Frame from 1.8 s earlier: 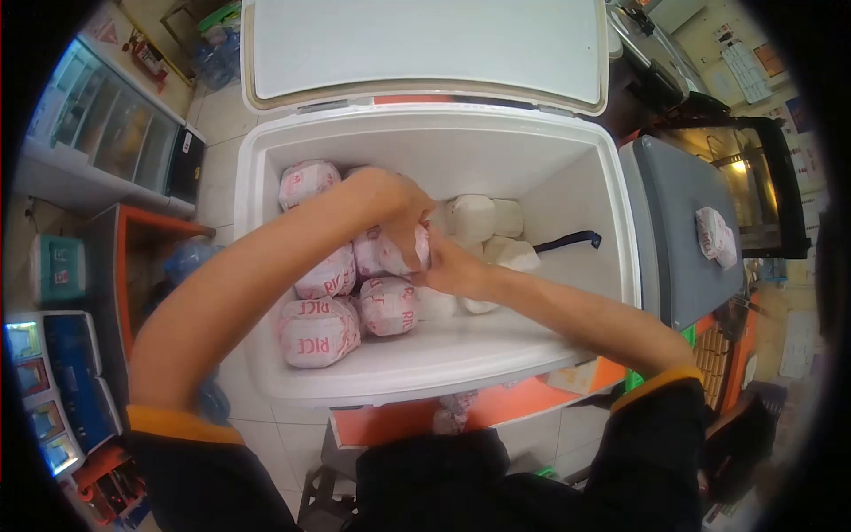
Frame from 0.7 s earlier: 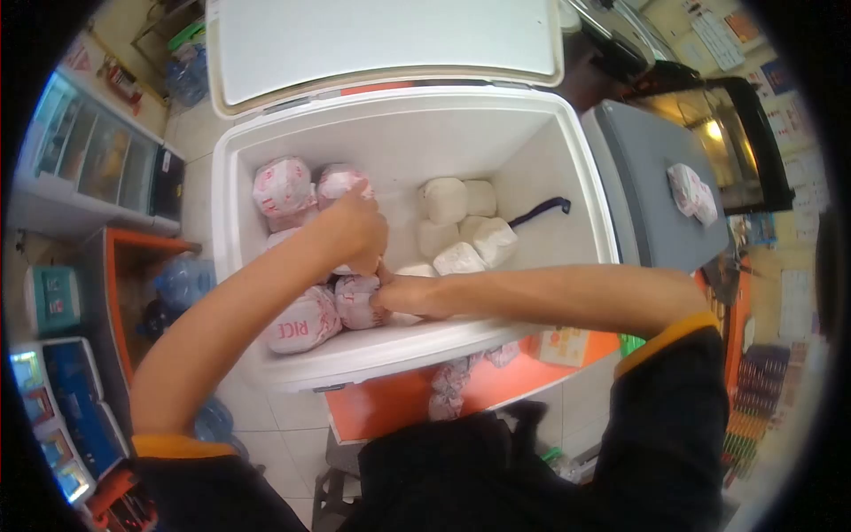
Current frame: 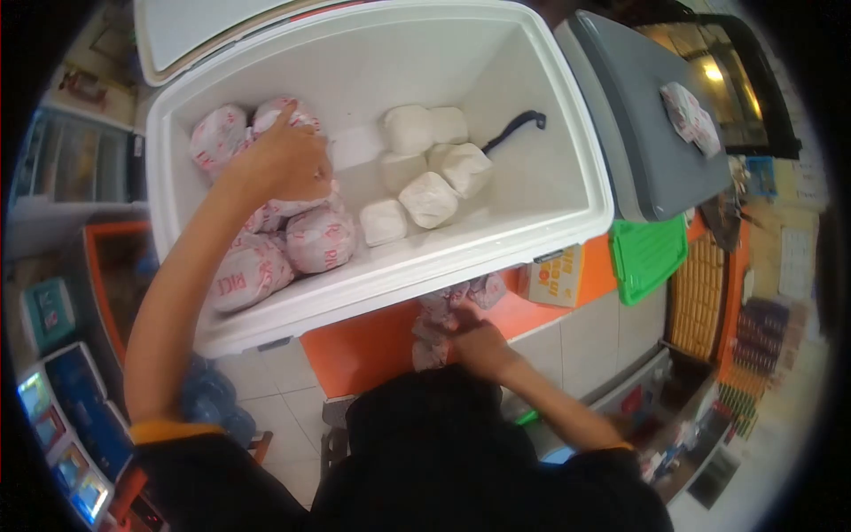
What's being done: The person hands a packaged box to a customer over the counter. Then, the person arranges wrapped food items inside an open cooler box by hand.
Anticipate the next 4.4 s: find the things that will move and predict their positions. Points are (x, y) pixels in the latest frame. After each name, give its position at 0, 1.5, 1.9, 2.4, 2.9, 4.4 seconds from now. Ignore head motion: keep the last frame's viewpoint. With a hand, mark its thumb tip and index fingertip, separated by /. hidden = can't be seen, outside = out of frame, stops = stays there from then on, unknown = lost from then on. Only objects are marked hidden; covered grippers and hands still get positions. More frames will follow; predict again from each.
rice packet in red-printed wrapper: (461, 319) (301, 244) (309, 245) stops
rice packet in red-printed wrapper: hidden (397, 333) (428, 328) (447, 384) (280, 110) (269, 109)
rice packet in red-printed wrapper: (683, 109) (683, 109) (683, 109) (683, 109) (683, 109) (505, 80)
left hand: (315, 183)/(314, 178) (294, 173)/(307, 146) (300, 172)/(325, 153) (312, 170)/(336, 137) (335, 164)/(344, 149) (288, 104)/(302, 87)
right hand: (453, 343)/(432, 324) (306, 242)/(301, 205) (428, 331)/(416, 315) (476, 382)/(421, 345) (280, 86)/(310, 77) (522, 135)/(505, 39)

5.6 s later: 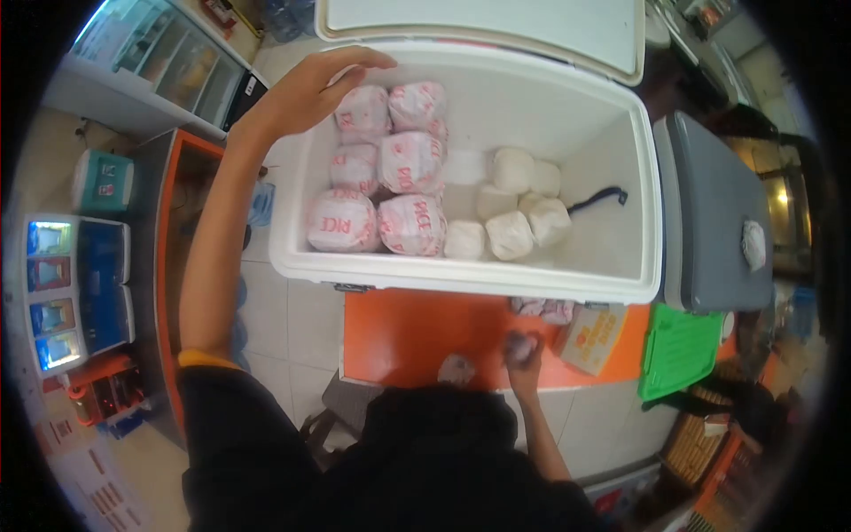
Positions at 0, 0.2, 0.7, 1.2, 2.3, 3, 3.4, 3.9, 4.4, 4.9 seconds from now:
rice packet in red-printed wrapper: (520, 348) (497, 375) (341, 160) (354, 162) stops
rice packet in red-printed wrapper: (456, 371) (456, 371) (456, 371) (456, 374) (362, 83) (358, 98) stops
plain white wrapped packet: (509, 235) (509, 235) (509, 235) (509, 235) (509, 235) (509, 235) (502, 237) (464, 165) stops
plain white wrapped packet: (464, 239) (464, 239) (464, 239) (464, 239) (464, 239) (464, 239) (464, 239) (464, 239) (461, 227) (461, 219)
left hand: (360, 71)/(384, 60) (278, 99)/(299, 84) (310, 165)/(313, 132) (338, 163)/(350, 131) (266, 122)/(275, 104) (336, 108)/(339, 83) (349, 102)/(348, 76) (346, 100)/(347, 73) stops
right hand: (509, 350)/(523, 330) (517, 359)/(490, 335) (352, 143)/(365, 118) (468, 390)/(452, 373) (339, 104)/(349, 60) (436, 143)/(437, 114) (512, 244)/(491, 213) (475, 181)/(463, 159) (467, 246)/(454, 214) (460, 227)/(452, 194)

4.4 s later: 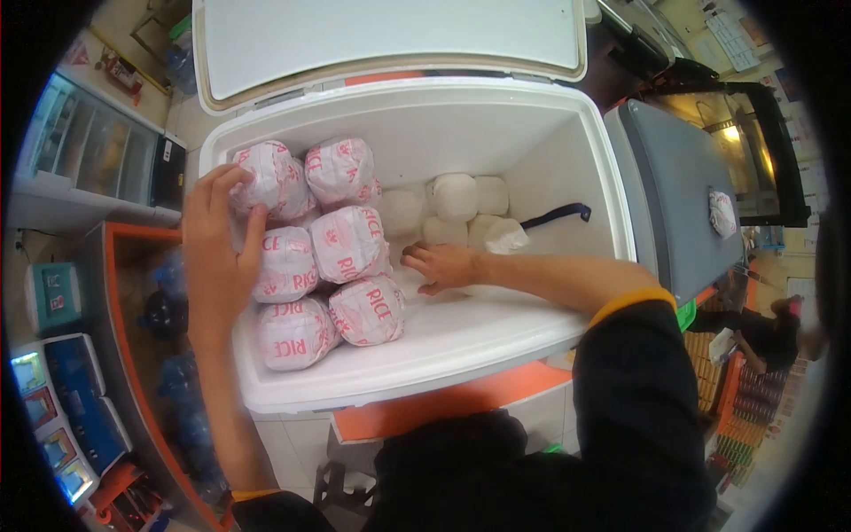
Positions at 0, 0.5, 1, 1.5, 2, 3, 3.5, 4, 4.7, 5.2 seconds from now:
plain white wrapped packet: (415, 273) (412, 264) (410, 256) (419, 286) (418, 286) (423, 293) stops
right hand: (426, 291)/(405, 263) (414, 274)/(397, 241) (448, 251)/(424, 217) (433, 304)/(410, 274) (444, 292)/(414, 280) (463, 229)/(435, 179) (446, 219)/(432, 184) (441, 227)/(454, 187) (393, 232)/(384, 195) (419, 248)/(394, 225)

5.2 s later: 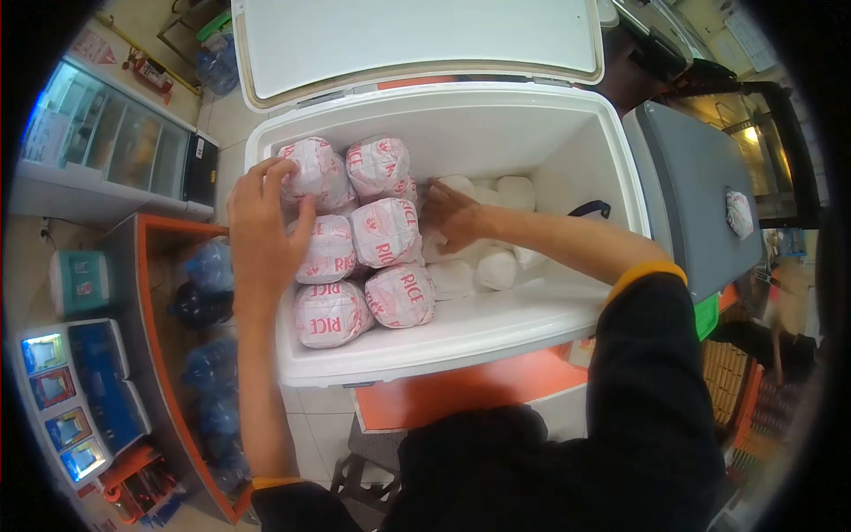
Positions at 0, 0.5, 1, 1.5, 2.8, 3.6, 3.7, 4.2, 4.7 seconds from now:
rice packet in red-printed wrapper: (378, 168) (378, 168) (378, 168) (378, 168) (378, 168) (378, 168) (378, 168) (396, 164) (376, 166)
plain white wrapped packet: (451, 279) (451, 279) (451, 279) (451, 279) (515, 244) hidden hidden hidden hidden
left hand: (304, 197)/(294, 162) (303, 198)/(294, 163) (304, 196)/(294, 163) (301, 199)/(292, 167) (305, 198)/(297, 163) (402, 181)/(417, 158) (406, 179)/(416, 144) (400, 182)/(388, 132) (407, 251)/(406, 211)
right hand: (449, 243)/(426, 221) (451, 277)/(437, 255) (447, 230)/(429, 210) (443, 231)/(424, 190) (510, 259)/(500, 250) (448, 242)/(440, 227) (434, 222)/(432, 211) (403, 144)/(391, 163) (372, 165)/(366, 171)

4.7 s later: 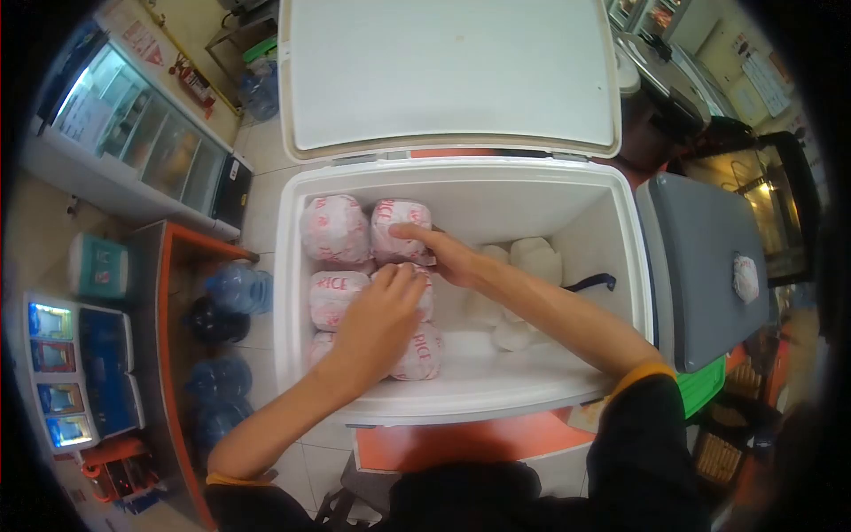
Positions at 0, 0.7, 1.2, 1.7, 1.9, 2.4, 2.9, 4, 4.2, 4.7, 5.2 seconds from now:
rice packet in red-printed wrapper: hidden hidden hidden (428, 319) (413, 296) (507, 295) (470, 490) (495, 432) stops
rice packet in red-printed wrapper: (400, 229) (529, 473) (461, 420) hidden hidden hidden hidden hidden hidden hidden hidden
rice packet in red-printed wrapper: (415, 295) (412, 298) (418, 300) (416, 278) (406, 256) (430, 293) (395, 450) hidden hidden hidden hidden
rice packet in red-printed wrapper: hidden hidden hidden hidden hidden hidden (410, 255) (416, 242) (455, 242) hidden hidden
rice packet in red-printed wrapper: hidden hidden hidden hidden hidden hidden (408, 288) (408, 288) (408, 288) (434, 258) (437, 265)
left hand: (420, 313)/(422, 277) (387, 312)/(434, 264) (377, 318)/(438, 291) (389, 316)/(429, 253) (386, 297)/(421, 223) (406, 329)/(441, 265) (407, 462)/(386, 431) (406, 387)/(404, 374) stops
right hand: (396, 229)/(391, 231) (545, 479)/(529, 448) (455, 421)/(468, 399) (477, 308)/(472, 277) (411, 307)/(415, 268) (501, 307)/(496, 275) (492, 495)/(467, 461) (396, 251)/(428, 233) (431, 249)/(464, 237) (444, 270)/(452, 238) (448, 280)/(436, 259)

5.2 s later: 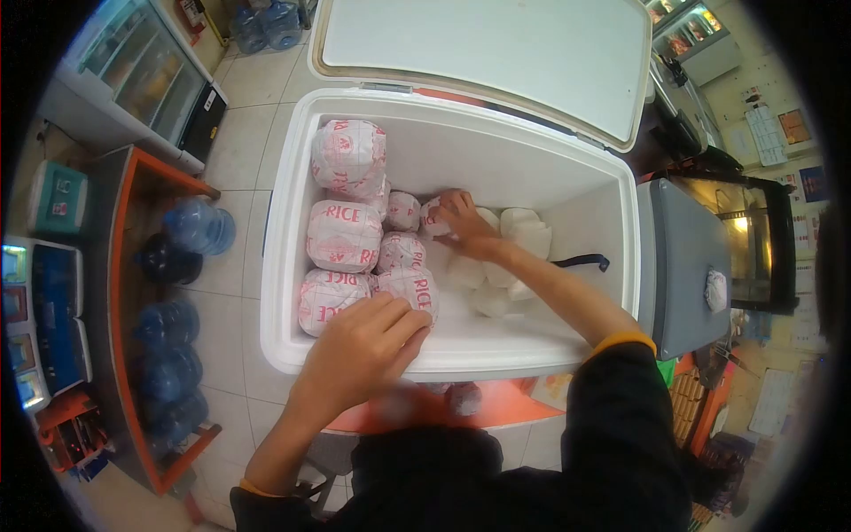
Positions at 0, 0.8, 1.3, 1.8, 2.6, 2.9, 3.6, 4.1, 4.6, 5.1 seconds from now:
rice packet in red-printed wrapper: (408, 291) (410, 296) (410, 204) stops
rice packet in red-printed wrapper: hidden hidden (410, 300) (414, 292) (466, 227) (460, 221) (457, 228) (457, 219) (453, 229) (458, 230)
rice packet in red-printed wrapper: hidden hidden hidden hidden hidden hidden (541, 419) (438, 257) stops
left hand: (419, 331)/(419, 321) (388, 310)/(387, 303) (391, 309)/(390, 305) (393, 315)/(391, 308) (444, 205)/(460, 191) (437, 201)/(458, 187) (454, 211)/(470, 212) (460, 216)/(464, 209) (453, 211)/(463, 209) (442, 204)/(470, 209)
right hand: (441, 235)/(435, 210) (421, 319)/(397, 267) (418, 202)/(426, 188) (425, 321)/(397, 278) (468, 219)/(458, 202) (537, 419)/(517, 410) (534, 433)/(542, 367) (431, 270)/(437, 235) (447, 265)/(451, 257) (458, 411)/(457, 390)

